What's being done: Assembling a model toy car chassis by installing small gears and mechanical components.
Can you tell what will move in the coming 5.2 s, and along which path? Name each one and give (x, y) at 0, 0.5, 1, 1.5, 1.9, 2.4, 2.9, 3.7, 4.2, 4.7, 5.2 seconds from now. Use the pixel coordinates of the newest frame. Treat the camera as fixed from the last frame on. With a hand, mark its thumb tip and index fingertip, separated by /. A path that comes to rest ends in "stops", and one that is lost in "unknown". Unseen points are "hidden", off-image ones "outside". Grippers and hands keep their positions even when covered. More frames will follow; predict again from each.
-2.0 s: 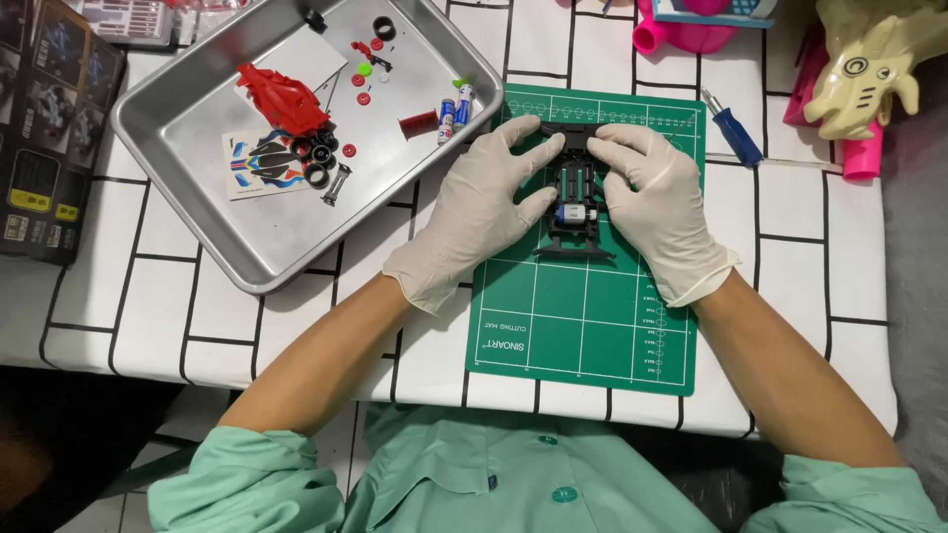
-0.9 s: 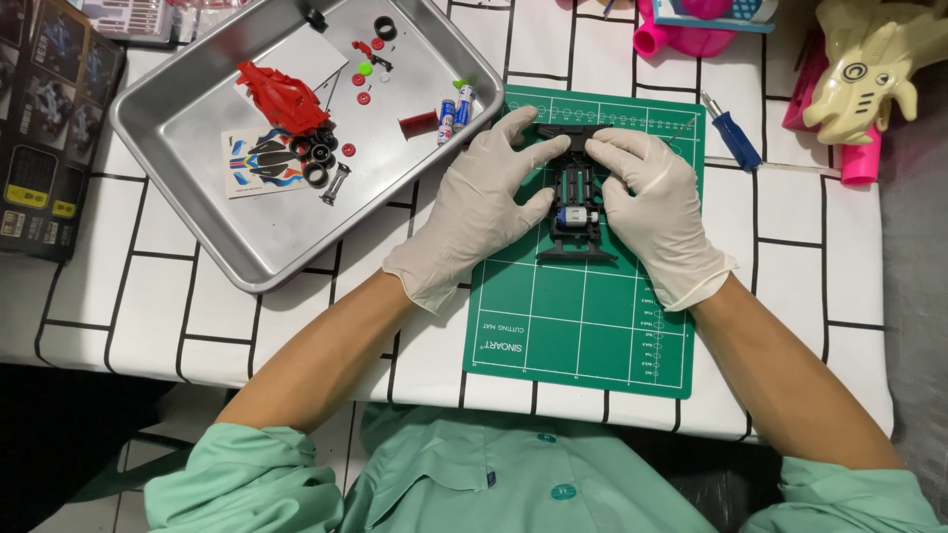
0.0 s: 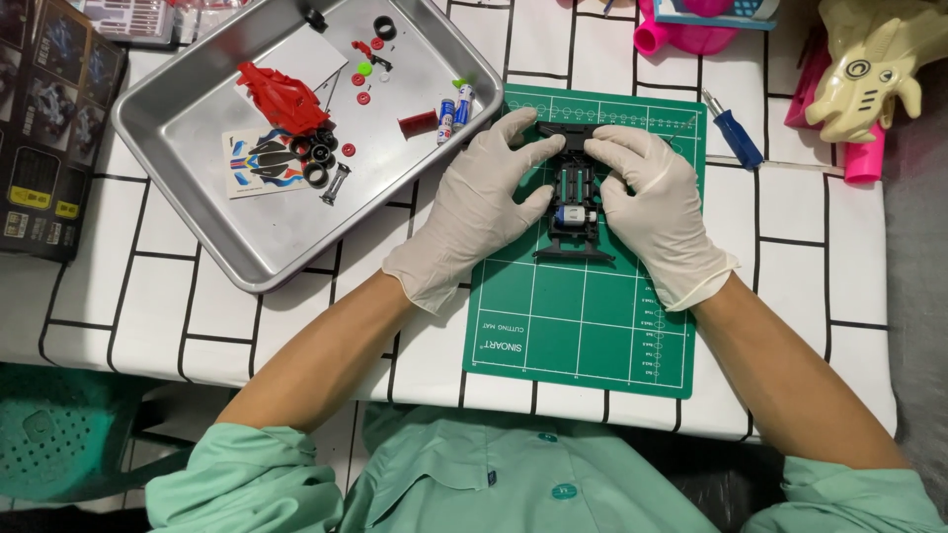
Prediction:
black wheel on metal axle: hidden hidden hidden hidden hidden hidden hidden (676, 153) (676, 153) (664, 148) (645, 179)
left hand: (546, 190)/(562, 138) (545, 190)/(563, 136) (548, 189)/(565, 137) (547, 188)/(576, 133) (547, 188)/(577, 133) (546, 187)/(573, 129) (546, 186)/(572, 130) (375, 91)/(381, 47) (356, 96)/(374, 92) (351, 94)/(377, 67) (557, 168)/(576, 153)
right hand: (622, 173)/(586, 143) (623, 173)/(586, 140) (620, 173)/(588, 145) (619, 178)/(580, 143) (621, 178)/(582, 136) (624, 177)/(586, 139) (621, 176)/(587, 142) (624, 182)/(593, 147) (739, 151)/(711, 117) (671, 148)/(672, 117) (673, 159)/(658, 147)

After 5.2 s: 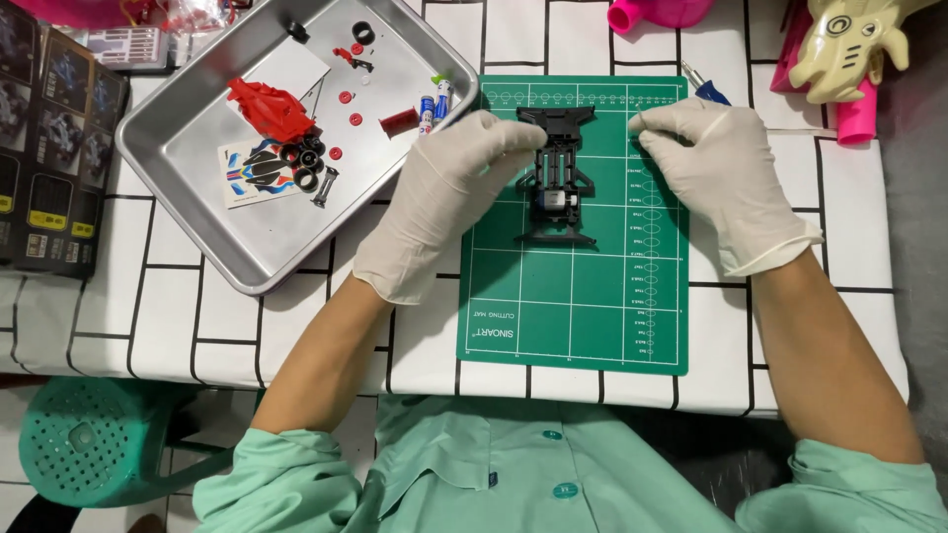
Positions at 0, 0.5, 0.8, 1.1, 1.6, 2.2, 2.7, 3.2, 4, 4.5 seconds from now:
black toy car chassis: (555, 176) (555, 176) (555, 176) (555, 176) (555, 176) (555, 176) (555, 176) (555, 176) (554, 171) (538, 148)
black wheel on metal axle: (625, 159) (610, 189) (601, 207) (596, 207) (594, 208) hidden hidden hidden (580, 203) (575, 192)
left hand: (526, 154)/(540, 136) (560, 197)/(571, 181) (556, 211)/(566, 197) (553, 200)/(544, 200) (550, 192)/(551, 207) (560, 188)/(567, 205) (564, 245)/(577, 199) (566, 247)/(578, 203) (557, 212)/(527, 152) (567, 193)/(546, 137)
right hand: (646, 135)/(630, 125) (643, 198)/(621, 185) (631, 212)/(611, 210) (627, 213)/(605, 209) (621, 213)/(602, 212) (618, 213)/(598, 210) (617, 212)/(600, 212) (619, 204)/(597, 213) (601, 207)/(593, 211) (599, 186)/(588, 192)

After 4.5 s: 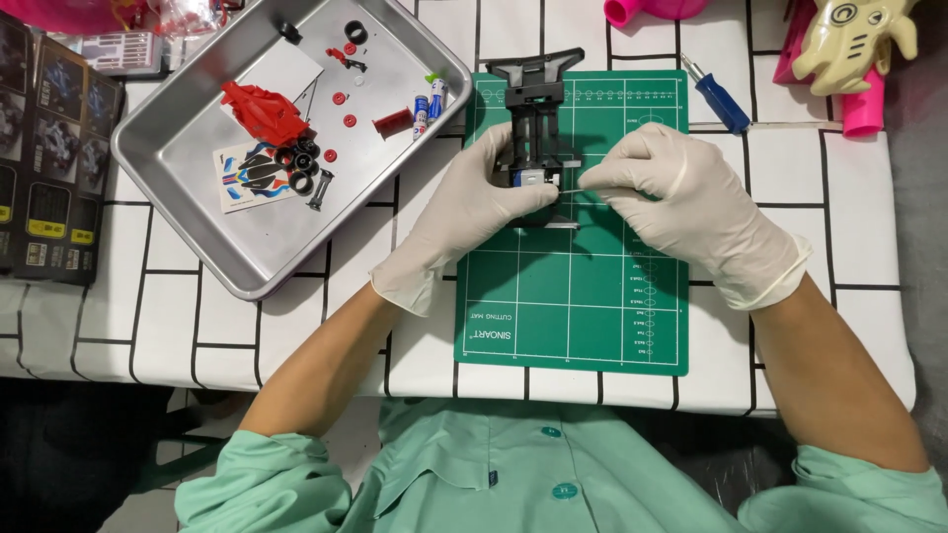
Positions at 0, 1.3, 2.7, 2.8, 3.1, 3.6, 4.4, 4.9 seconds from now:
right hand: (598, 183)/(587, 190) (587, 196)/(576, 202) (568, 208)/(552, 202) (567, 207)/(550, 201) (568, 199)/(548, 203) (571, 194)/(553, 196) (572, 195)/(557, 197) (583, 194)/(556, 188)

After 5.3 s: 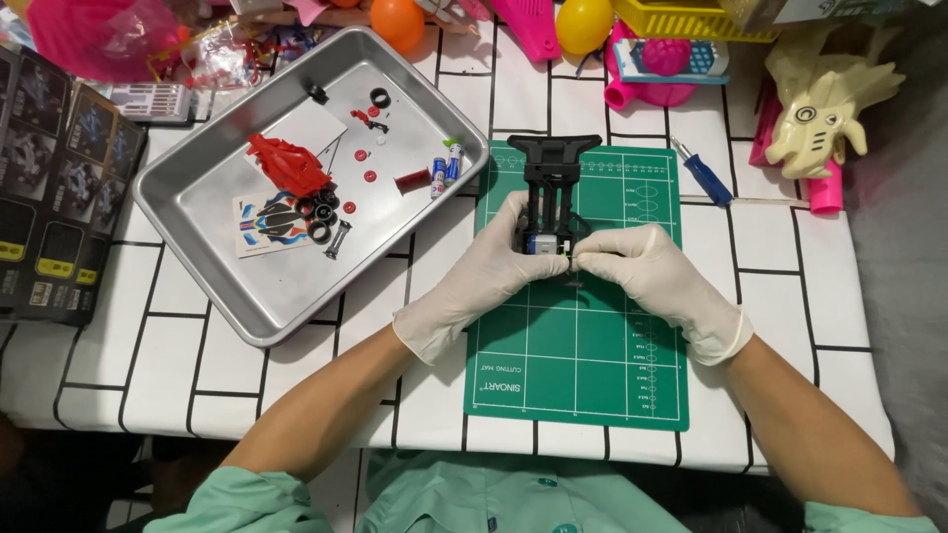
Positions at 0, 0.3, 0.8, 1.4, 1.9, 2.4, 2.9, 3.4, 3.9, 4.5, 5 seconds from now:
right hand: (579, 257)/(564, 259) (582, 256)/(574, 274) (580, 259)/(566, 264) (582, 261)/(582, 280) (578, 255)/(577, 275) (577, 257)/(576, 281) (569, 260)/(572, 279) (574, 255)/(579, 271) (572, 256)/(570, 271) (572, 258)/(571, 265) (572, 251)/(567, 263)

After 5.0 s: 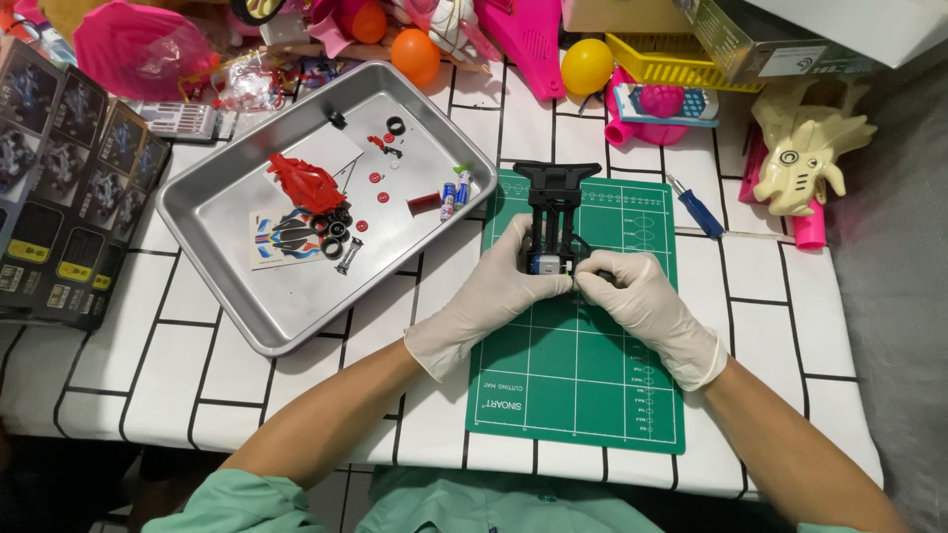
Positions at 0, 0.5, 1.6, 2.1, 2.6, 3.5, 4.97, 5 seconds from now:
right hand: (573, 274)/(568, 285) (580, 272)/(575, 277) (580, 283)/(573, 277) (577, 288)/(575, 277) (578, 285)/(573, 284) (579, 296)/(578, 276) (580, 290)/(580, 260) (580, 291)/(581, 262)

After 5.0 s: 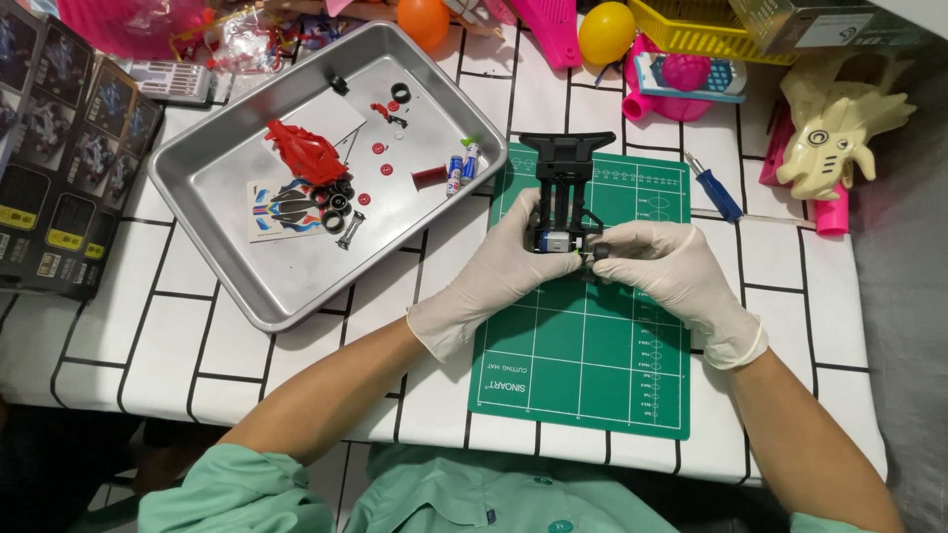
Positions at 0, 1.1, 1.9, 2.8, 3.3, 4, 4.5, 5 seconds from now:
black toy car chassis: (561, 206) (562, 205) (562, 204) (571, 202) (574, 199) (581, 205) (604, 204) (606, 198)
small lime green gear: (579, 244) (580, 243) (580, 242) (596, 239) (598, 239) (603, 248) (617, 248) (621, 243)
black wheel on metal axle: (600, 252) (594, 250) (592, 247) (607, 237) (610, 236) (614, 244) (632, 248) (635, 242)
left hand: (588, 261)/(564, 210) (588, 262)/(565, 210) (583, 259)/(567, 204) (571, 237)/(580, 192) (572, 254)/(576, 185) (559, 259)/(583, 182) (564, 254)/(582, 189) (566, 247)/(570, 181)
right hand: (590, 272)/(592, 242) (589, 268)/(588, 239) (581, 263)/(585, 236) (609, 241)/(606, 227) (608, 241)/(606, 229) (604, 246)/(605, 203) (580, 258)/(601, 206) (584, 242)/(608, 199)

